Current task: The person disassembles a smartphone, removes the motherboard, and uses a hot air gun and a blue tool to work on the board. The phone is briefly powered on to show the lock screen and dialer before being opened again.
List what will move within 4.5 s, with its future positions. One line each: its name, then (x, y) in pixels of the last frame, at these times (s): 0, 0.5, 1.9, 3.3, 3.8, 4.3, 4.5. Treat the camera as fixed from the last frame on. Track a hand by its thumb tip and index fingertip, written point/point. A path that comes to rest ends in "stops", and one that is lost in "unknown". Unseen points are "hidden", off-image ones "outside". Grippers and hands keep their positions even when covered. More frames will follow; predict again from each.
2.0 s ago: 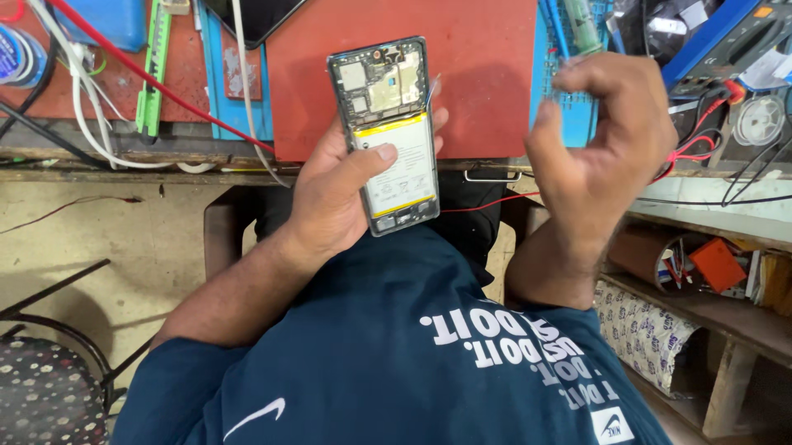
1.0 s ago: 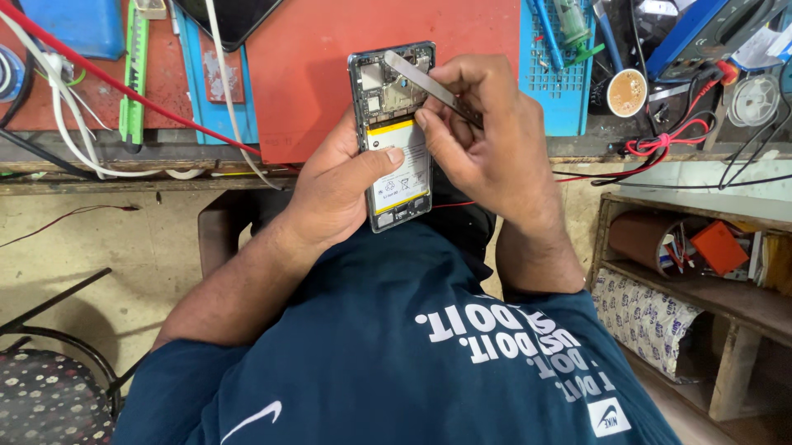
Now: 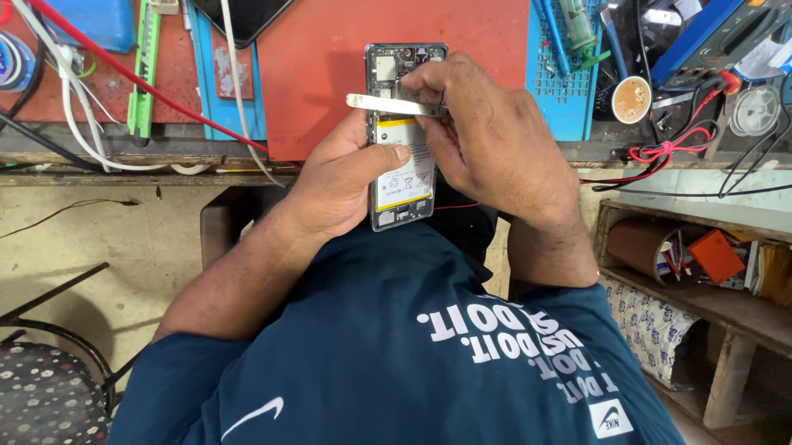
opened smartphone: (402, 136) (399, 136) (399, 136) (399, 172) (403, 174) (406, 226) (405, 225)
phone motherboard: (391, 77) (388, 77) (409, 54) (394, 126) (398, 125) (409, 182) (408, 180)
metal tweezers: (398, 106) (391, 119) (343, 113) (539, 184) (543, 186) (458, 268) (456, 270)
left hand: (399, 152)/(416, 104) (398, 149)/(413, 98) (399, 143)/(410, 88) (409, 156)/(429, 133) (397, 152)/(430, 132) (399, 213)/(424, 177) (405, 198)/(429, 185)
right hand: (426, 124)/(420, 77) (410, 130)/(404, 75) (390, 130)/(365, 74) (492, 177)/(521, 170) (516, 177)/(527, 166) (419, 232)/(423, 207) (423, 240)/(432, 214)

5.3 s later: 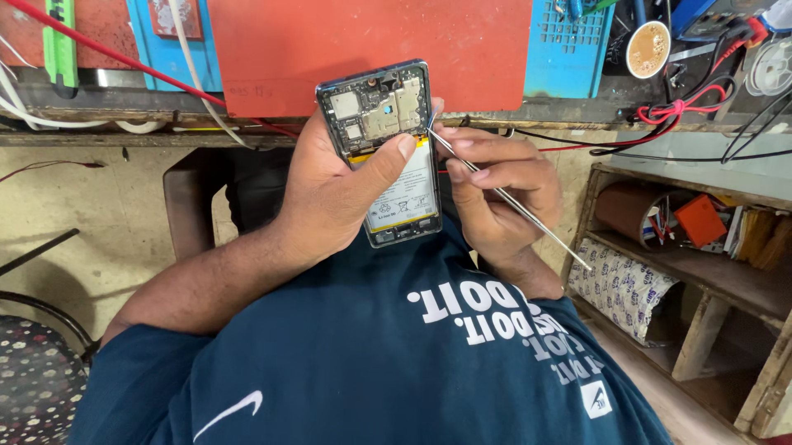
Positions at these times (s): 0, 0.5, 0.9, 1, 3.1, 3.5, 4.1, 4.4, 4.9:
opened smartphone: (389, 156) (394, 164) (389, 183) (390, 187) hidden outside outside stops
phone motherboard: (381, 109) (391, 119) (397, 133) (398, 139) (436, 10) (437, 8) (401, 11) (405, 14) (427, 42)
metal tweezers: (510, 199) (522, 189) (493, 162) (492, 167) outside outside stops
left hand: (405, 143)/(418, 104) (406, 156)/(403, 84) (348, 139)/(411, 104) (361, 162)/(412, 107) unknown
right hand: (454, 167)/(482, 171) (460, 168)/(491, 168) (476, 169)/(490, 160) (478, 170)/(489, 161) outside (433, 43)/outside (447, 76)/outside (492, 81)/(517, 39) (447, 48)/outside

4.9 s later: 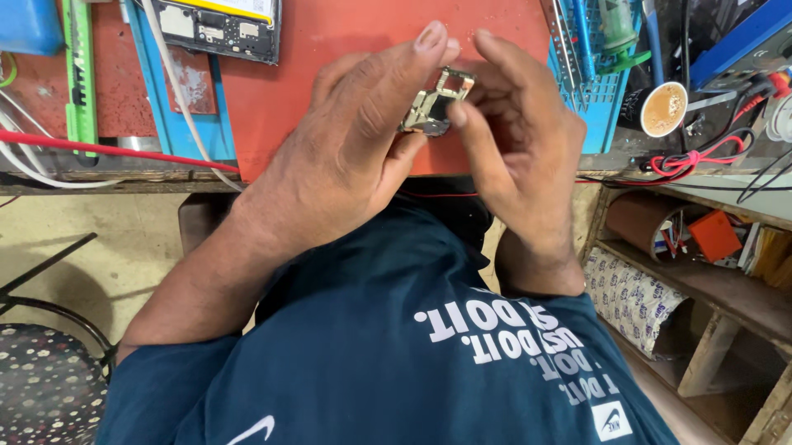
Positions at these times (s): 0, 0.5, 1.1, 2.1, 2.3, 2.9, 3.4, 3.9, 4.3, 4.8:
left hand: (417, 141)/(413, 60) (404, 129)/(391, 54) (405, 132)/(380, 49) (400, 128)/(391, 64) (401, 129)/(388, 62) (403, 136)/(381, 51) (398, 131)/(387, 58) (398, 126)/(393, 65) (394, 125)/(387, 57) (395, 134)/(382, 55)
right hand: (457, 106)/(486, 43) (450, 123)/(488, 32) (445, 123)/(484, 40) (443, 124)/(487, 52) (443, 123)/(486, 50) (445, 125)/(483, 45) (443, 126)/(485, 54) (438, 127)/(486, 64) (438, 127)/(487, 62) (442, 130)/(480, 55)

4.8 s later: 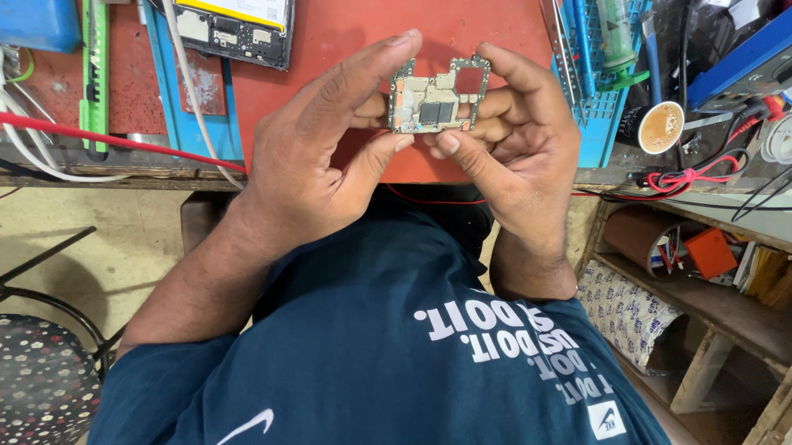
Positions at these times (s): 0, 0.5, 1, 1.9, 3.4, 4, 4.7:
phone motherboard: (437, 99) (432, 102) (436, 105) (439, 102) (440, 90) (432, 95) (404, 42)
left hand: (402, 137)/(392, 60) (386, 130)/(376, 47) (378, 124)/(383, 65) (376, 123)/(381, 67) (382, 120)/(386, 74) (389, 96)/(372, 11) (419, 98)/(396, 5)
right hand: (447, 134)/(487, 62) (429, 154)/(490, 95) (408, 167)/(489, 126) (408, 161)/(485, 120) (421, 145)/(491, 97) (421, 143)/(483, 91) (473, 80)/outside

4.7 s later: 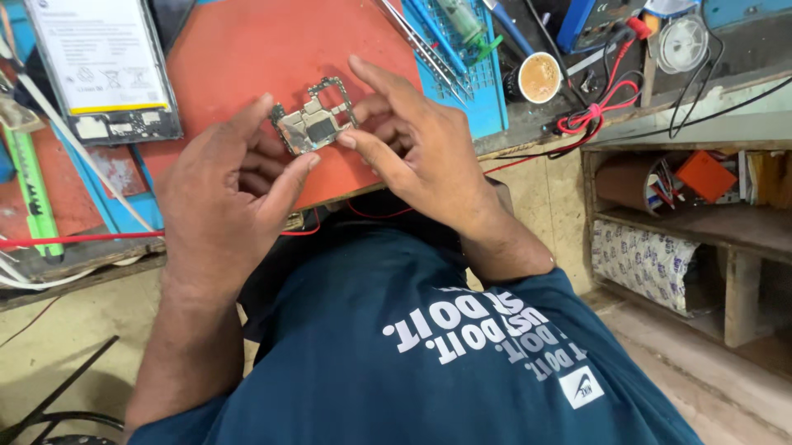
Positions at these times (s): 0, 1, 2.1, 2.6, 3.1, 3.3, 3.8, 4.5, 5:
phone motherboard: (314, 120) (328, 81) (328, 81) (328, 81) (328, 81) (328, 81) (328, 81) (330, 116) (302, 113)
blue-handled precision tool: (441, 37) hidden (368, 128) (434, 144) (453, 137) (416, 148) (409, 99) (372, 114) (401, 131)
hot air gun: hidden hidden hidden hidden outside outside (10, 364) (62, 298) (98, 279)
left hand: (313, 162)/(271, 105) outside outside outside outside (136, 373)/outside (208, 301)/(132, 251) (257, 241)/outside (273, 233)/(56, 163)
right hand: (350, 138)/(358, 64) (490, 27)/(495, 9) (376, 123)/(379, 127) (442, 143)/(442, 148) (468, 129)/(430, 116) (433, 153)/(389, 128) (379, 116)/(380, 79) (341, 140)/(336, 93) (352, 143)/(367, 91)

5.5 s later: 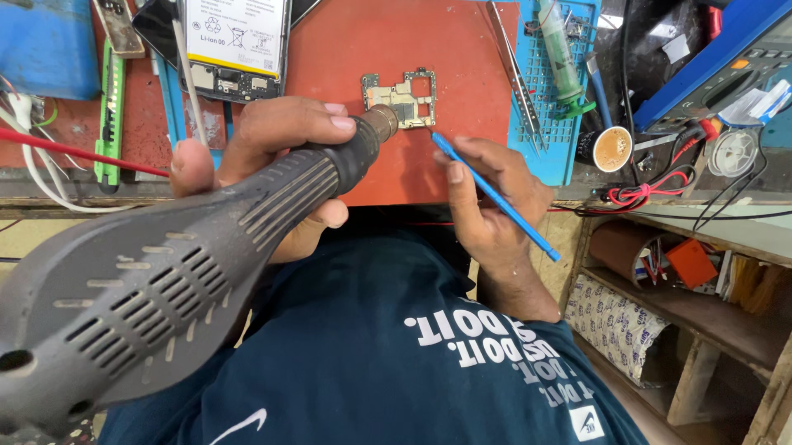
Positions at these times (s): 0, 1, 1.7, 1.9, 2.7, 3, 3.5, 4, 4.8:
left hand: (354, 216)/(182, 139) (345, 211)/(242, 140) (185, 169)/(340, 181) (187, 167)/(345, 196) (331, 226)/(230, 153) (238, 190)/(334, 155) (353, 219)/(221, 138) (341, 220)/(219, 154) (350, 224)/(243, 140)
right hand: (457, 160)/(467, 146) (448, 154)/(464, 140) (432, 158)/(443, 149) (430, 156)/(441, 147) (433, 156)/(442, 144) (434, 153)/(441, 143) stops

